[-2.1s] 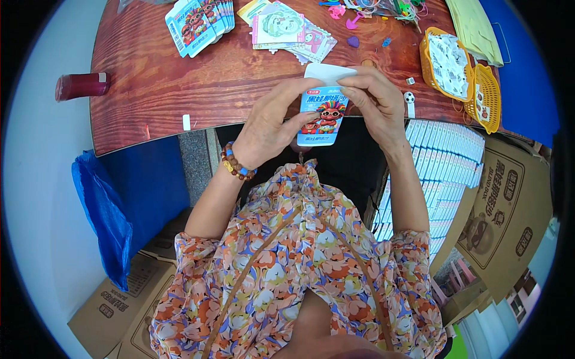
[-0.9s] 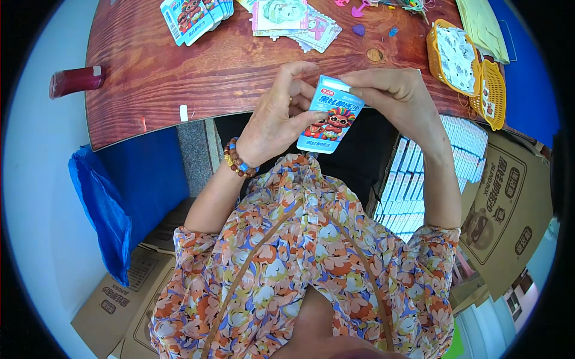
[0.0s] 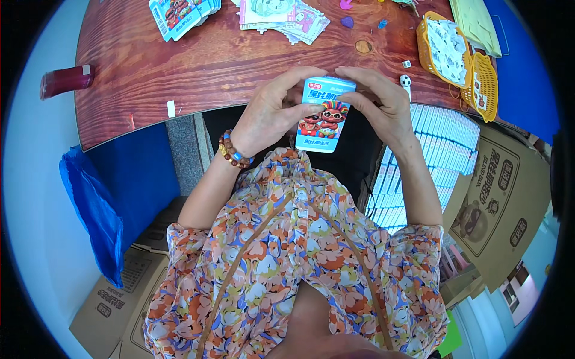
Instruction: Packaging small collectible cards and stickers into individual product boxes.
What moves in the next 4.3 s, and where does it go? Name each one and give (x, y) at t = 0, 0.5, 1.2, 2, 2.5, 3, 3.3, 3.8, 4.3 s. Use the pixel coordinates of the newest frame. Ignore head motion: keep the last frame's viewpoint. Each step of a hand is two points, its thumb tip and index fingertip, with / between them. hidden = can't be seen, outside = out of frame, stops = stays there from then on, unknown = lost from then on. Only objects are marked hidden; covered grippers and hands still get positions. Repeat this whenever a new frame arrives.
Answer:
light blue cartoon product box: (323, 115) (324, 116) (231, 64) (258, 48) (281, 50) (288, 46) (279, 48) (285, 41) (292, 50)
pale green portrait card: (271, 4) (271, 4) (271, 4) (312, 0) (317, 39) (308, 32) hidden hidden hidden
small pink plastic toy: outside outside outside outside outside outside outside (341, 1) (297, 34)
left hand: (318, 110)/(323, 72) (321, 107)/(327, 81) (270, 80)/(224, 43) (275, 78)/(238, 35) (283, 75)/(260, 28) (286, 74)/(265, 23) (285, 77)/(254, 28) (287, 72)/(258, 23) (293, 77)/(265, 29)
right hand: (346, 98)/(341, 76) (344, 96)/(339, 82) (278, 25)/(282, 17) outside (336, 17)/(341, 22) (320, 24)/(324, 18) (355, 4)/outside (350, 0)/(349, 6) outside

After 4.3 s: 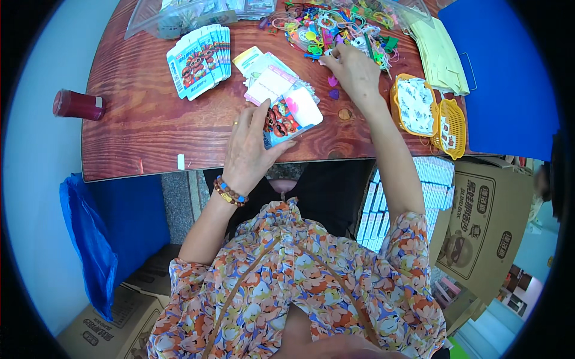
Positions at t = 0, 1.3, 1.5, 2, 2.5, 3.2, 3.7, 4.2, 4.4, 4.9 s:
light blue cartoon product box: (287, 119) (306, 130) (306, 132) (313, 132) (339, 143) (350, 135) (373, 120) (365, 121) (356, 120) (359, 123)
small white sachet: hidden hidden hidden hidden hidden (420, 97) (390, 110) hidden hidden hidden
white cartoon sticker: hidden hidden hidden hidden hidden hidden hidden (440, 128) (440, 127) (406, 121)
left hand: (287, 143)/(267, 100) (301, 157)/(301, 105) (299, 159)/(302, 101) (313, 160)/(311, 106) (330, 168)/(328, 119) (343, 161)/(345, 112) (367, 143)/(365, 99) (361, 145)/(356, 102) (353, 144)/(347, 100) (351, 146)/(345, 103)
right hand: (328, 57)/(334, 57) (358, 134)/(344, 120) (362, 133)/(347, 120) (348, 144)/(342, 132) (415, 108)/(418, 101) (416, 98)/(418, 98) (392, 117)/(393, 110) (442, 124)/(445, 124) (437, 124)/(440, 127) (418, 117)/(419, 118)

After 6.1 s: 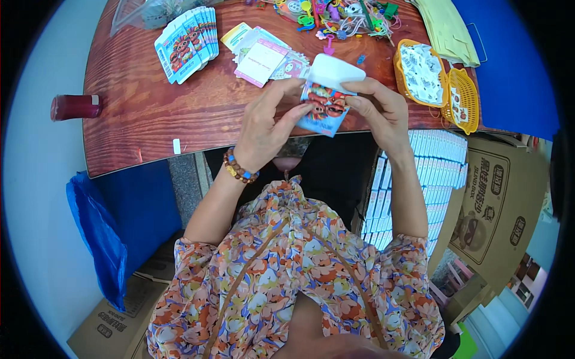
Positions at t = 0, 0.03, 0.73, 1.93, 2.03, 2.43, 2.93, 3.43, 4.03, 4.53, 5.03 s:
light blue cartoon product box: (325, 102) (322, 107) (314, 125) (321, 143) (321, 141) (334, 141) (338, 144) (426, 193) hidden hidden hidden
left hand: (310, 112)/(299, 84) (308, 113)/(298, 87) (304, 128)/(305, 100) (315, 141)/(310, 104) (314, 139)/(314, 106) (323, 139)/(323, 103) (328, 143)/(334, 121) (333, 156)/(339, 122) (257, 84)/(244, 63) (269, 89)/(239, 50) (205, 69)/(158, 56)
right hand: (350, 100)/(345, 84) (347, 102)/(342, 87) (336, 107)/(328, 94) (342, 131)/(330, 117) (344, 134)/(330, 117) (349, 142)/(348, 110) (358, 143)/(358, 117) (434, 190)/(440, 180) (434, 202)/(438, 195) (438, 164)/(444, 151) (357, 139)/(349, 125)

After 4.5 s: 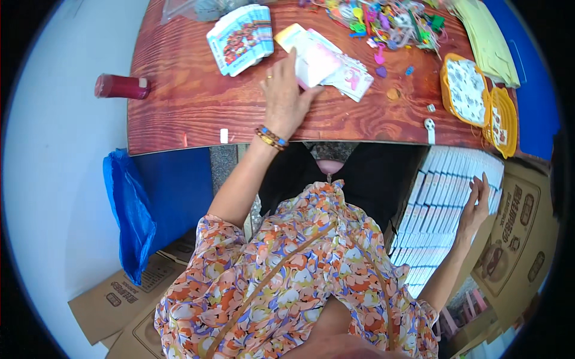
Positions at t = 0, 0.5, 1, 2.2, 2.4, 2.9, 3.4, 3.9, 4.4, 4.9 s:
light blue cartoon product box: (232, 48) (233, 48) (327, 113) (338, 122) (337, 128) (345, 136) (345, 146) (347, 146) (349, 150) (349, 152)
left hand: (323, 92)/(296, 51) (262, 65)/(215, 48) (324, 145)/(302, 85) (331, 129)/(322, 91) (332, 132)/(331, 97) (339, 142)/(341, 109) (342, 150)/(333, 110) (345, 151)/(342, 102) (345, 150)/(348, 111) (345, 150)/(349, 115)
right hand: (476, 187)/(483, 175) (403, 151)/(397, 136) (341, 93)/(333, 81) (359, 112)/(352, 101) (358, 116)/(352, 110) (374, 96)/(364, 100) (368, 121)/(357, 114) (369, 132)/(359, 113) (371, 139)/(365, 118) (373, 138)/(367, 121)

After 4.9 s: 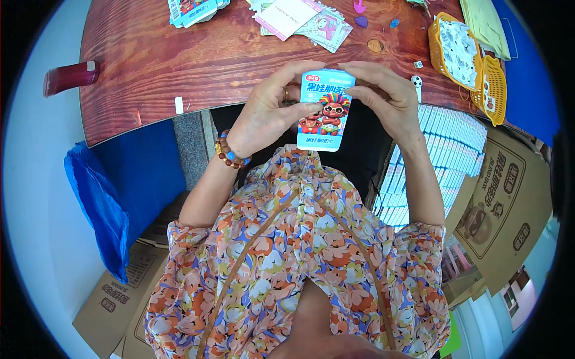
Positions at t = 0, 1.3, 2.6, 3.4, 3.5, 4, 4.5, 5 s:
light blue cartoon product box: (324, 110) (266, 67) (286, 41) (293, 43) (300, 42) (298, 42) (295, 43) (308, 45)
pink and white rectangular card: (287, 15) (283, 15) (303, 22) hidden hidden hidden hidden hidden
pink toy shovel: (359, 5) (359, 5) (359, 5) (344, 11) (329, 12) (334, 19) hidden hidden
left hand: (318, 107)/(321, 66) (286, 93)/(243, 42) (295, 68)/(261, 16) (287, 70)/(265, 20) (292, 71)/(270, 19) (295, 71)/(273, 22) (293, 70)/(270, 21) (303, 71)/(278, 21)
right hand: (351, 92)/(344, 73) (292, 13)/outside (379, 12)/(380, 5) (348, 16)/(346, 16) (338, 20)/(339, 16) (340, 23)/(345, 20) (368, 17)/(366, 11) outside/(392, 2)

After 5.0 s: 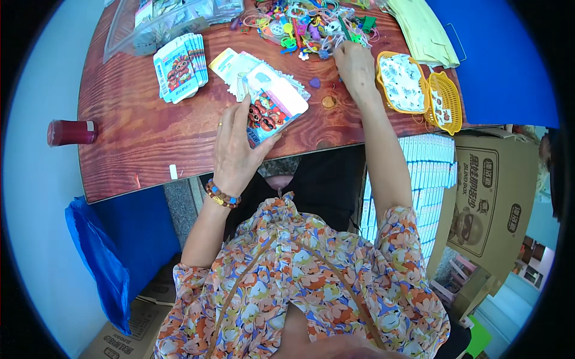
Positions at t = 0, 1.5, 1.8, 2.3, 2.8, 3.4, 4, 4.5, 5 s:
light blue cartoon product box: (272, 113) (301, 105) (302, 107) (307, 109) (316, 119) (319, 118) (351, 107) (340, 111) (332, 110)
small white sachet: hidden hidden hidden hidden hidden (393, 71) (366, 93) hidden hidden
white cartoon sticker: hidden hidden hidden hidden hidden hidden hidden (431, 100) (438, 89)
left hand: (272, 136)/(246, 96) (302, 128)/(285, 85) (305, 130)/(289, 85) (305, 131)/(292, 87) (315, 141)/(302, 94) (314, 141)/(303, 95) (342, 131)/(337, 85) (337, 134)/(327, 88) (327, 132)/(317, 87)
right hand: (335, 48)/(341, 53) (331, 101)/(318, 79) (329, 109)/(318, 82) (386, 78)/(382, 68) (390, 78)/(394, 80) (393, 71)/(395, 73) (371, 101)/(367, 97) (434, 95)/(436, 97) (439, 90)/(438, 95)

